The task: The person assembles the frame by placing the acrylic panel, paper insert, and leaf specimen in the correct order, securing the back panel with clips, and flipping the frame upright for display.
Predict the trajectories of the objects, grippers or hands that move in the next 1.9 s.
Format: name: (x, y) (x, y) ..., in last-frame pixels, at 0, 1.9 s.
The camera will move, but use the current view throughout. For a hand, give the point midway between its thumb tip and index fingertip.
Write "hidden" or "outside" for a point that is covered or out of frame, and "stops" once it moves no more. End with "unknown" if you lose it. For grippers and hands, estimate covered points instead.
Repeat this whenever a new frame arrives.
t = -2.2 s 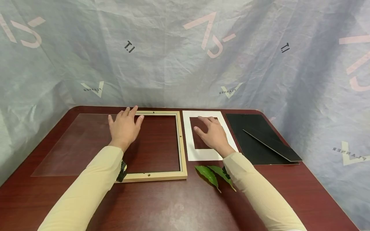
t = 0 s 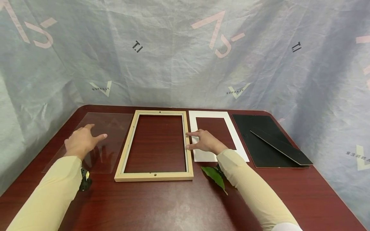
left hand: (100, 131) (70, 153)

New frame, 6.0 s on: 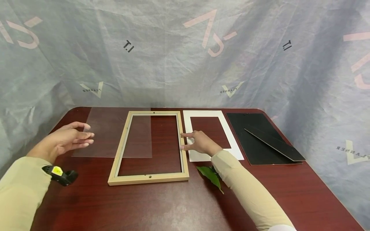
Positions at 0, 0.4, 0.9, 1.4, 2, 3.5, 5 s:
clear acrylic panel: (117, 130) (132, 133) (144, 136) (149, 138) (150, 137) (152, 141) (152, 143)
left hand: (93, 133) (108, 136) (121, 141) (126, 144) (127, 144) (127, 147) (131, 149)

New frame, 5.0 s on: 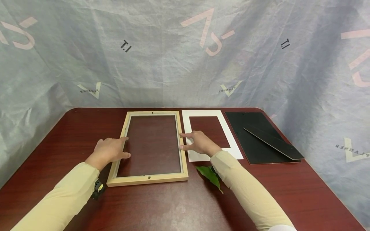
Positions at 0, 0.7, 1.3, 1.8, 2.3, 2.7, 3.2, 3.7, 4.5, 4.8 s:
left hand: (129, 150) (129, 147) (122, 147) (121, 148) (121, 147) (122, 148) (124, 147) stops

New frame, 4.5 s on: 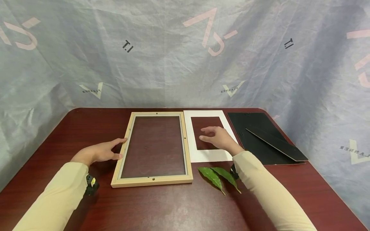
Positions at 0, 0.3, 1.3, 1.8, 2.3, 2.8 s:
right hand: (203, 134) (219, 131) (235, 140) (234, 145) (236, 142) (240, 134)

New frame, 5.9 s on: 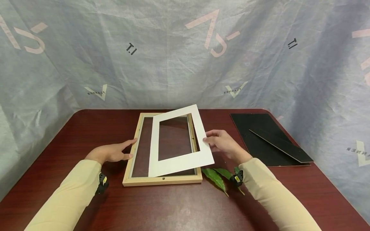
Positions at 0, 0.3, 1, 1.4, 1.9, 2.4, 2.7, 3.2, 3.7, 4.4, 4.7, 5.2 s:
white paper mat insert: (177, 138) (170, 139) (164, 141) stops
right hand: (205, 138) (198, 138) (191, 140) (191, 142) (189, 143) (188, 145) (191, 140) (194, 140) (194, 139) (196, 137) (197, 136) (205, 132)

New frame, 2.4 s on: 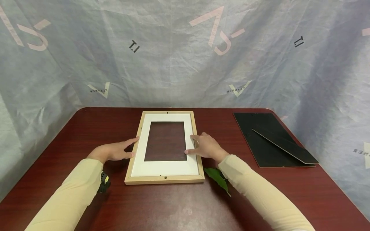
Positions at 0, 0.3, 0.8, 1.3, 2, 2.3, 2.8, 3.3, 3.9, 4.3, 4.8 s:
right hand: (190, 144) (193, 140) (196, 140) (196, 138) (198, 137) (200, 135) (207, 131) (218, 137) (229, 154) (232, 167) (230, 183)

